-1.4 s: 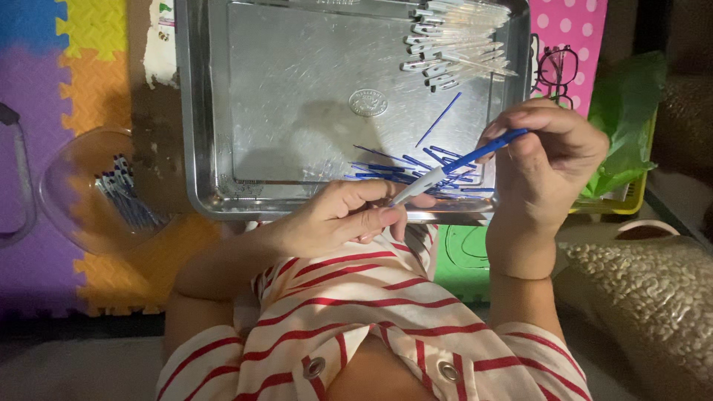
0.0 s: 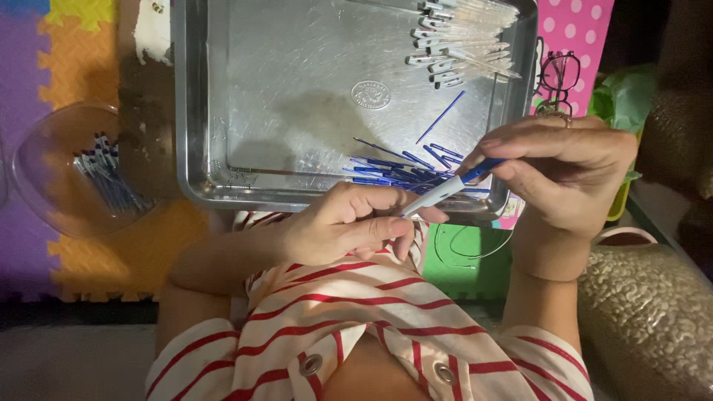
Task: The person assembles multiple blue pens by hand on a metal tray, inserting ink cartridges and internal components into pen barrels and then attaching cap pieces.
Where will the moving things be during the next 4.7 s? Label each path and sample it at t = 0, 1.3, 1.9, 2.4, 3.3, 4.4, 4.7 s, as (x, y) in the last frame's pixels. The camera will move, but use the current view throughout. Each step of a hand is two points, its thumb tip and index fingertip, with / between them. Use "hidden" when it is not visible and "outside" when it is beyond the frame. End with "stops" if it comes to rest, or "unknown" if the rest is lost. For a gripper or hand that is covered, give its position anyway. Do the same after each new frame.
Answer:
white and clear pen barrel: (429, 198) (437, 185) (426, 170) (465, 157) (456, 130) (1, 105) hidden
blue pen plunger: (481, 169) (481, 155) (457, 140) (538, 128) (498, 76) hidden hidden
left hand: (408, 225)/(442, 218) (419, 215)/(413, 237) (425, 199)/(424, 217) (400, 195)/(405, 145) (291, 163)/(295, 139) (57, 143)/(51, 160) (116, 163)/(95, 175)
right hand: (489, 160)/(487, 146) (469, 191)/(489, 133) (452, 178)/(467, 132) (455, 157)/(450, 141) (456, 113)/(438, 106) (509, 134)/(503, 109) (512, 145)/(507, 132)

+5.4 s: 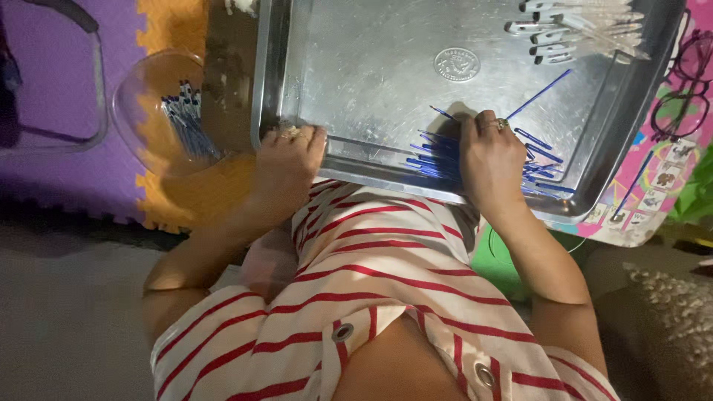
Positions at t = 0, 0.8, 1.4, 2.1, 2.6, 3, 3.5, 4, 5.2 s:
thin blue ink refill: (446, 182) hidden hidden (502, 146) (550, 144) (556, 143) (600, 140) (586, 145) hidden
white and clear pen barrel: hidden hidden hidden hidden hidden hidden (459, 159) (454, 155) (277, 83)
left hand: (316, 145)/(320, 137) (413, 173)/(418, 163) (424, 173)/(437, 173) (398, 62)/(431, 6) outside (381, 33)/(390, 30) (418, 179)/(434, 182) (415, 168)/(428, 171) (293, 96)/(260, 59)
right hand: (471, 127)/(471, 130) (523, 191)/(512, 189) (507, 187)/(488, 172) (540, 147)/(544, 136) (581, 145)/(582, 135) (583, 145)/(583, 134) (656, 138)/(646, 123) (627, 144)/(629, 135) (592, 133)/(588, 121)

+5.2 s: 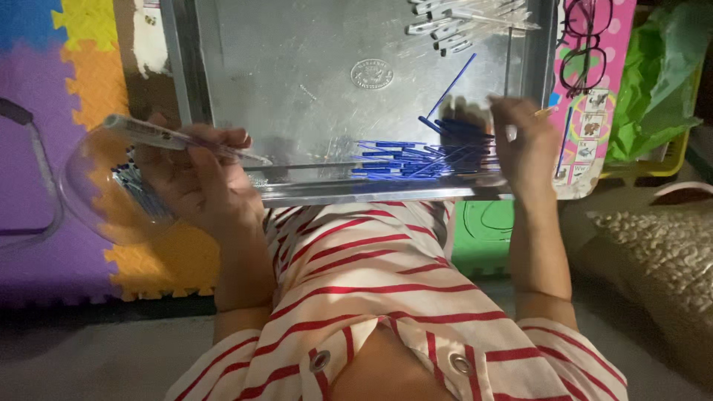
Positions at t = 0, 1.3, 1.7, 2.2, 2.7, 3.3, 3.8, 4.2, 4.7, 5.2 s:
white and clear pen barrel: (184, 140) (352, 134) (340, 142) (376, 166) (397, 153) (411, 172) (409, 173) (410, 173) (409, 165) (410, 166)
blue pen plunger: hidden (395, 162) (401, 165) (413, 158) (480, 151) (488, 128) (471, 141) (452, 148) (454, 130) (444, 137)
left hand: (203, 148)/(160, 124) (395, 151)/(400, 130) (389, 156)/(391, 134) (405, 176)/(411, 146) (386, 172)/(411, 142) (403, 192)/(426, 170) (405, 191)/(428, 150) (396, 197)/(420, 156) (400, 197)/(429, 202) (399, 200)/(431, 199)
right hand: (497, 110)/(489, 101) (406, 195)/(413, 169) (412, 187)/(421, 172) (428, 174)/(432, 143) (520, 124)/(524, 112) (531, 103)/(542, 82) (495, 115)/(522, 109) (457, 129)/(476, 125) (472, 144)/(476, 122) (454, 153)/(453, 139)

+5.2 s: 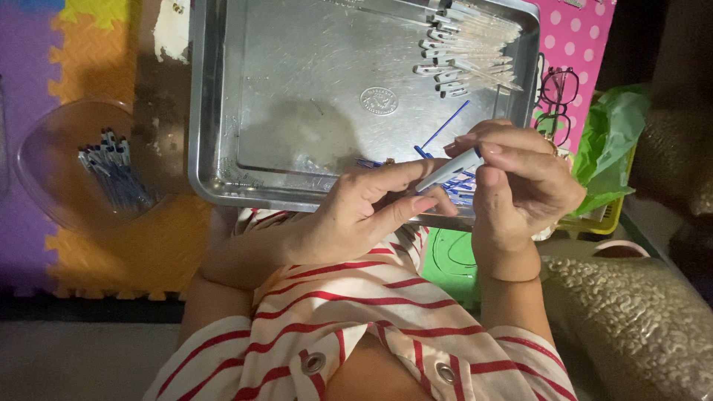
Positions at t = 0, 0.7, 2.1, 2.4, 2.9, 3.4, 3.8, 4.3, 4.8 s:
white and clear pen barrel: (443, 173) (463, 190) (470, 190) (469, 191) (470, 190) (468, 187) (467, 186) (464, 189) (468, 195)
blue pen plunger: (479, 151) (514, 170) (521, 173) (521, 174) (524, 171) (522, 168) (513, 169) (512, 172) (512, 179)
left hand: (431, 202)/(455, 206) (437, 210)/(470, 179) (445, 212)/(476, 184) (443, 215)/(469, 201) (444, 215)/(473, 192) (442, 211)/(472, 177) (442, 212)/(469, 182) (442, 214)/(465, 208) (444, 219)/(469, 204)
right hand: (487, 166)/(486, 154) (526, 174)/(525, 160) (525, 167)/(517, 156) (536, 175)/(528, 163) (535, 171)/(524, 161) (530, 173)/(528, 155) (525, 173)/(519, 157) (520, 179)/(507, 159) (523, 179)/(508, 165)

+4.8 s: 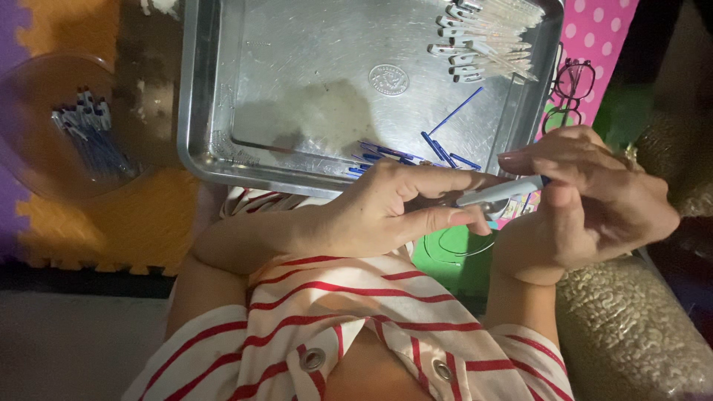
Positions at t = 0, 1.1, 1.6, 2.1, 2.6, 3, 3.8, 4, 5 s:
white and clear pen barrel: (496, 193) (515, 128) (488, 138) (511, 139) (499, 143) (435, 150) hidden hidden hidden
blue pen plunger: (545, 179) (589, 104) (557, 96) (575, 128) (579, 108) (509, 152) hidden hidden hidden
thin blue ink refill: (455, 111) (455, 111) (455, 111) (455, 111) (455, 111) (455, 111) (455, 111) (455, 111) (474, 167)
left hand: (469, 217)/(496, 203) (379, 144)/(343, 75) (359, 148)/(348, 90) (367, 154)/(366, 105) (400, 174)/(407, 139) (359, 134)/(366, 123) (41, 77)/(50, 95) (185, 94)/(192, 87) (382, 162)/(394, 154)
right hand: (557, 181)/(543, 164) (551, 131)/(516, 137) (505, 118)/(483, 102) (594, 119)/(519, 167) (496, 131)/(501, 108) (490, 181)/(523, 87) (469, 146)/(465, 136) (470, 123)/(463, 109) (458, 172)/(443, 172)

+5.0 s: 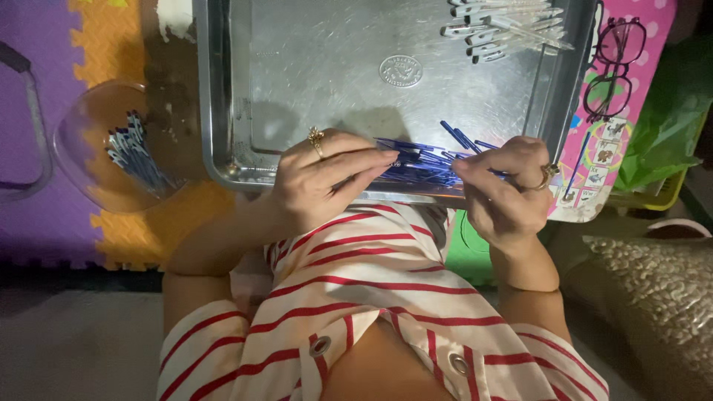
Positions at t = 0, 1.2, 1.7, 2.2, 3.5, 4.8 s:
thin blue ink refill: (474, 165) (451, 170) (532, 166) (525, 160) (503, 172) hidden
white and clear pen barrel: hidden hidden hidden hidden (416, 174) (371, 155)
left hand: (383, 165)/(392, 155) (310, 97)/(311, 79) unknown
right hand: (468, 166)/(451, 168) (465, 169)/(457, 159) (568, 167)/(569, 152) (552, 163)/(555, 151) (520, 169)/(520, 162) (499, 149)/(522, 132)

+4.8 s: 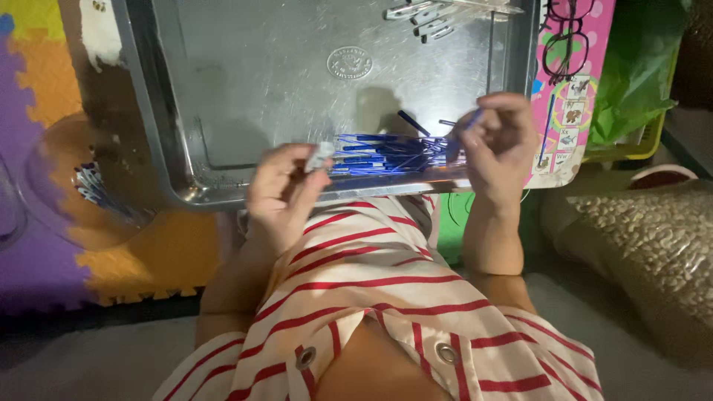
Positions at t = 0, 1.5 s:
white and clear pen barrel: (316, 159) (358, 164)
blue pen plunger: (468, 123) (473, 156)
left hand: (328, 174)/(313, 151) (378, 189)/(386, 139)
right hand: (453, 130)/(472, 108) (497, 160)/(506, 138)

